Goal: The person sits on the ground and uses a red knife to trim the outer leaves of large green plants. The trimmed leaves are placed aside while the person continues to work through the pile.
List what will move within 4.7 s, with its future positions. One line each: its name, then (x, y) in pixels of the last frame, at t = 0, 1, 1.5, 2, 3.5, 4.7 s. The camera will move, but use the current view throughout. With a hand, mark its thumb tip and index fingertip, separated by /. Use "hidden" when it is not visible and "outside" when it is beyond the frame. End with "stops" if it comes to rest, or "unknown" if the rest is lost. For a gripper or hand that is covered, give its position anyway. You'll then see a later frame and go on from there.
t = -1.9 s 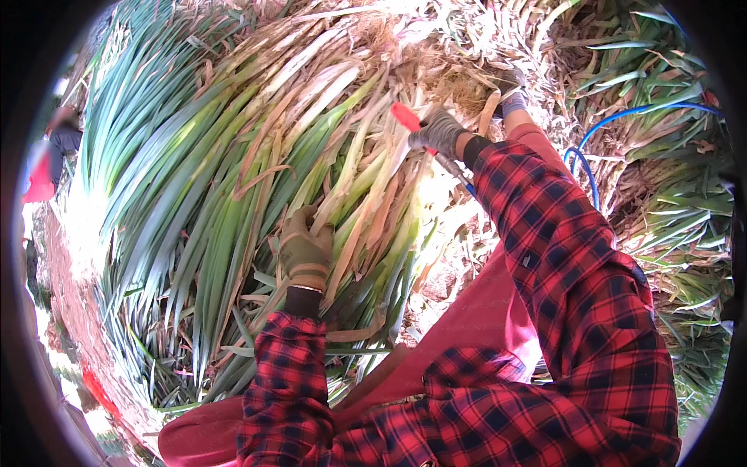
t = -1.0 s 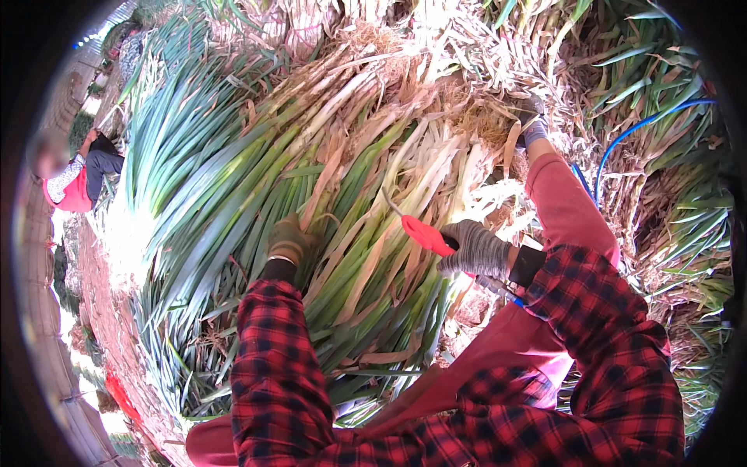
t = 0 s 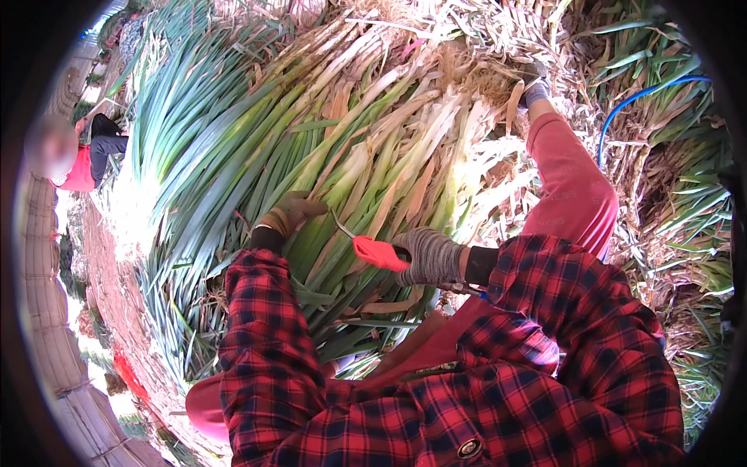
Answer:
red air blow gun with blue hose: (379, 253) (441, 120) (448, 125) (413, 204) (388, 253) (439, 137)
left hand: (326, 207)/(318, 209) (322, 199)/(324, 200) (324, 197)/(324, 200) (322, 188)/(323, 193) (340, 216)/(326, 202) (336, 216)/(321, 203)
right hand: (402, 272)/(406, 252) (437, 145)/(454, 143) (443, 150)/(459, 149) (429, 233)/(433, 218) (408, 272)/(412, 251) (441, 155)/(450, 157)

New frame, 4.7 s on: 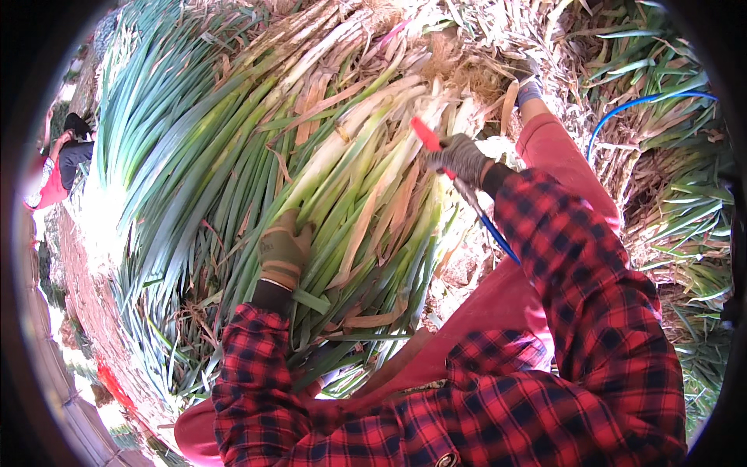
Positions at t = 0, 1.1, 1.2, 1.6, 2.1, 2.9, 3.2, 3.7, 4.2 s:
red air blow gun with blue hose: (426, 137) (414, 156) (412, 158) (409, 209) (365, 282) (397, 155) (398, 111) (399, 150) (410, 176)
bunch of green onions: (303, 198) (267, 121) (240, 114) hidden hidden hidden hidden hidden hidden
bunch of green onions: hidden hidden (273, 155) (308, 193) (309, 199) (308, 204) (309, 203) (329, 211) (258, 125)
left hand: (312, 225)/(295, 210) (266, 164)/(248, 131) (263, 175)/(249, 143) (305, 230)/(287, 212) (303, 239)/(303, 221) (296, 233)/(299, 217) (299, 237)/(292, 217) (320, 246)/(309, 221) (280, 188)/(267, 175)
right hand: (427, 156)/(436, 158) (420, 189)/(428, 177) (419, 191)/(428, 179) (409, 242)/(420, 236) (389, 300)/(389, 277) (402, 185)/(416, 175) (404, 137)/(412, 135) (411, 184)/(420, 174) (423, 210)/(431, 196)

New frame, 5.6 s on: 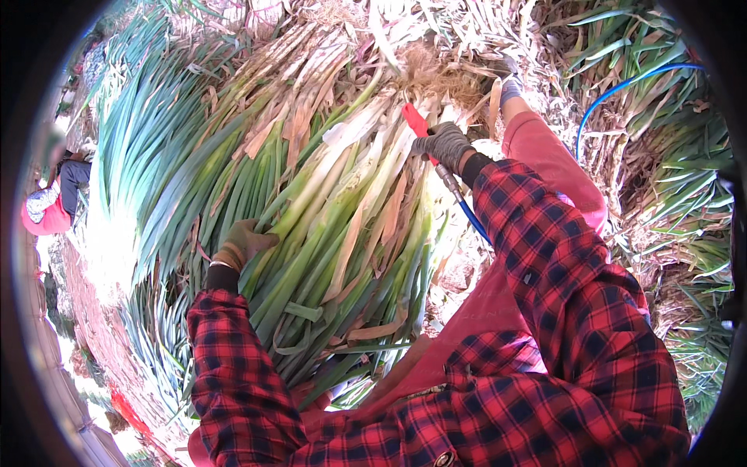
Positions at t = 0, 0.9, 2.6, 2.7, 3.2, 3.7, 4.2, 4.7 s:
red air blow gun with blue hose: (416, 121) (417, 190) (396, 176) (398, 171) (399, 139) (394, 172) (386, 178) (375, 183)
bunch of green onions: (289, 210) (237, 121) (222, 132) (222, 132) (222, 132) hidden hidden hidden
thin withered green onion: hidden hidden (242, 169) (242, 169) (242, 169) (240, 141) (243, 142) (46, 221)
left hand: (276, 239)/(267, 233) (245, 145)/(237, 130) (306, 238)/(291, 224) (305, 238)/(290, 223) (294, 225)/(282, 210) (248, 152)/(242, 141) (243, 157)/(233, 144) (48, 236)/(48, 233)
right hand: (410, 150)/(424, 153) (422, 228)/(429, 208) (403, 209)/(412, 202) (404, 202)/(413, 195) (401, 166)/(410, 163) (402, 206)/(412, 193) (394, 209)/(400, 191) (385, 219)/(384, 202)

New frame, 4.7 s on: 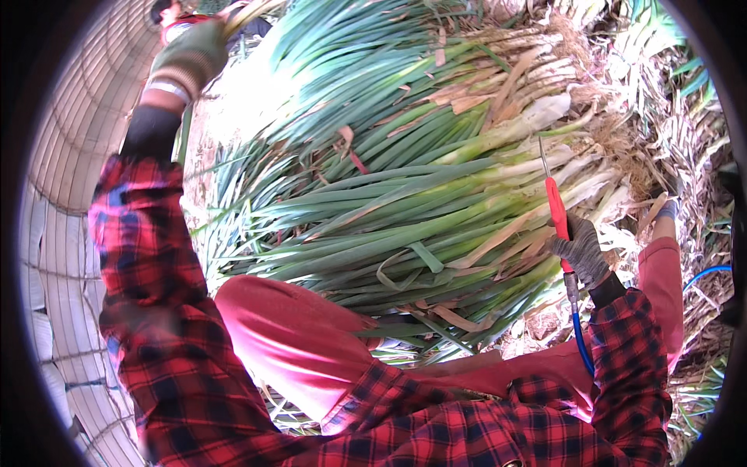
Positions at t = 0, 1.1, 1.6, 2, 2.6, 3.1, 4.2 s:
red air blow gun with blue hose: (557, 208) (550, 247) (555, 227) (580, 238) (528, 253) (601, 172) (533, 212)
thin withered green onion: (233, 21) (277, 206) stops
bunch of green onions: (461, 126) (465, 133) (444, 96) (461, 183) (463, 183) (467, 186) (445, 169)
left hand: (223, 36)/(223, 35) (473, 140)/(449, 101) (468, 121)/(442, 96) (483, 214)/(462, 176) (473, 213)/(457, 174) (489, 220)/(467, 179) (459, 153)/(455, 157)
right hand: (547, 242)/(551, 227) (543, 276)/(550, 251) (549, 259)/(556, 246) (565, 270)/(570, 263) (525, 287)/(533, 275) (591, 193)/(594, 197) (525, 244)/(532, 243)

